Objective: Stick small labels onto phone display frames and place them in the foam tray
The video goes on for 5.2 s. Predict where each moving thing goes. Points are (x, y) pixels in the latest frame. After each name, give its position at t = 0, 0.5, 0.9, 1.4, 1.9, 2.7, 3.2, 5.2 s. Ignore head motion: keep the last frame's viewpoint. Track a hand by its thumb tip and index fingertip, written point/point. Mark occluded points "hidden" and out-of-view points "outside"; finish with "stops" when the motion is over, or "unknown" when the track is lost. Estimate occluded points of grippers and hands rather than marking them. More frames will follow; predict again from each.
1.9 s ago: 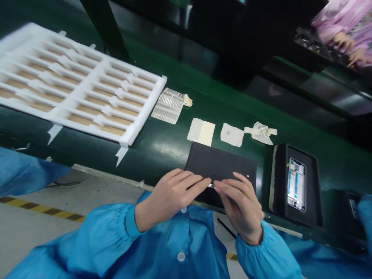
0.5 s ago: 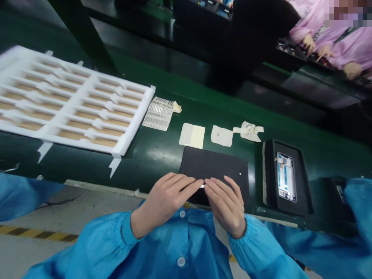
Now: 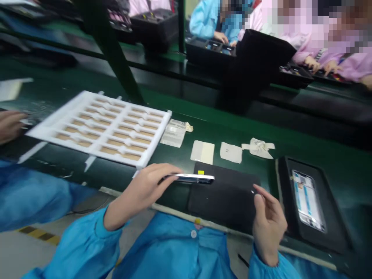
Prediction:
phone display frame with yellow tab: (187, 179) (167, 177) (196, 185) (196, 201) (196, 204) (199, 199) (198, 194) hidden
left hand: (178, 176)/(183, 173) (157, 168)/(163, 163) (191, 184)/(196, 174) (191, 193)/(190, 205) (188, 198)/(187, 204) (189, 195)/(198, 185) (184, 195)/(194, 178) (213, 150)/(214, 137)
right hand: (255, 198)/(257, 190) (223, 195)/(223, 188) (219, 182)/(219, 175) (214, 185)/(210, 179) (211, 189)/(206, 183) (219, 188)/(216, 183) (218, 190)/(219, 183) unknown

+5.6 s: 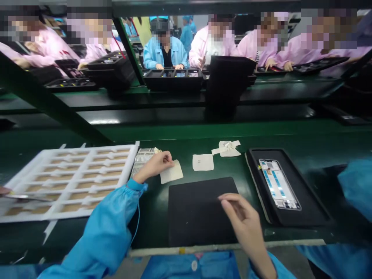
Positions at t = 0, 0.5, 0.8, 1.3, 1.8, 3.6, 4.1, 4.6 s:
pale yellow backing sheet: (171, 172) (178, 182) (164, 174) (170, 180) (177, 189) outside outside hidden
left hand: (174, 164)/(169, 162) (175, 174)/(165, 172) (161, 167)/(154, 164) (165, 173)/(167, 168) (167, 180)/(177, 172) unknown
right hand: (224, 201)/(222, 200) (179, 187)/(186, 185) (190, 182)/(190, 179) (187, 167)/(185, 165) (194, 189)/(184, 193) outside outside unknown

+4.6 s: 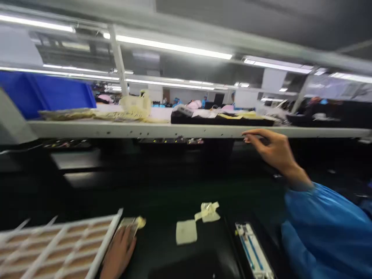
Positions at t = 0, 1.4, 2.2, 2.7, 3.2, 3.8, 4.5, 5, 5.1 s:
sheet of small strip labels: (126, 229) (143, 278) outside outside outside outside outside outside (124, 266)
crumpled cream tape scrap: (140, 222) (155, 241) (162, 264) (166, 274) outside outside outside (203, 249) (207, 246)
right hand: (246, 136)/(241, 134) (152, 245)/(151, 238) (164, 265)/(159, 265) (166, 257)/(171, 269) (164, 278)/outside outside (174, 269)/(176, 273) (206, 234)/(203, 236) (202, 239)/(200, 237)

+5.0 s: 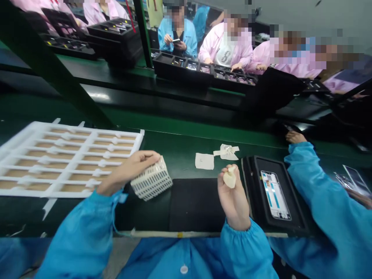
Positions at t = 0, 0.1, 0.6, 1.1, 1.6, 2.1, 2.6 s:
sheet of small strip labels: (152, 180) (151, 169) (162, 158) stops
crumpled cream tape scrap: (230, 177) (234, 176) (216, 179) (207, 185) (200, 199) (198, 201) (211, 219)
left hand: (164, 158)/(162, 168) (167, 152)/(162, 161) (189, 161)/(188, 150) (203, 188)/(200, 184) (203, 190)/(205, 179) (200, 195)/(196, 175) (195, 219)/(198, 203)
right hand: (238, 168)/(233, 168) (232, 170)/(229, 168) (221, 176)/(226, 177) (214, 182)/(221, 178) (206, 213)/(201, 218) (205, 199)/(205, 198) (220, 223)/(221, 217)

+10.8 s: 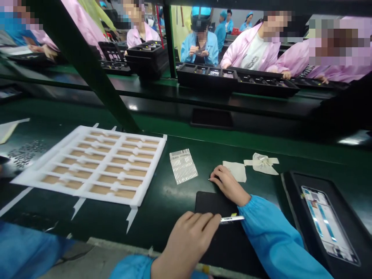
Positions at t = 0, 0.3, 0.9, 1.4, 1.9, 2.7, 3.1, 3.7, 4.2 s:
sheet of small strip labels: (183, 166) (183, 166) (183, 166) (183, 166) (183, 166) (183, 166) (183, 166) (191, 162) (193, 165)
phone display frame with yellow tab: (220, 221) (213, 219) (216, 220) (221, 213) (219, 217) (221, 221) (215, 221) (196, 214) (191, 205)
small thin strip label: (209, 180) (226, 184) (240, 216) (241, 216) hidden hidden hidden hidden hidden
left hand: (211, 225)/(221, 217) (212, 224)/(225, 216) (219, 224)/(227, 215) (223, 219)/(230, 215) (222, 219)/(227, 219) (229, 224)/(234, 226) (227, 228)/(232, 224) (191, 204)/(194, 203) (196, 194)/(198, 193)
right hand: (212, 176)/(212, 179) (231, 183)/(230, 179) (246, 220)/(235, 203) (248, 220)/(245, 219) (236, 221)/(238, 209) (246, 228)/(240, 226) (252, 227)/(244, 222) (197, 170)/(197, 163) (206, 171)/(204, 164)

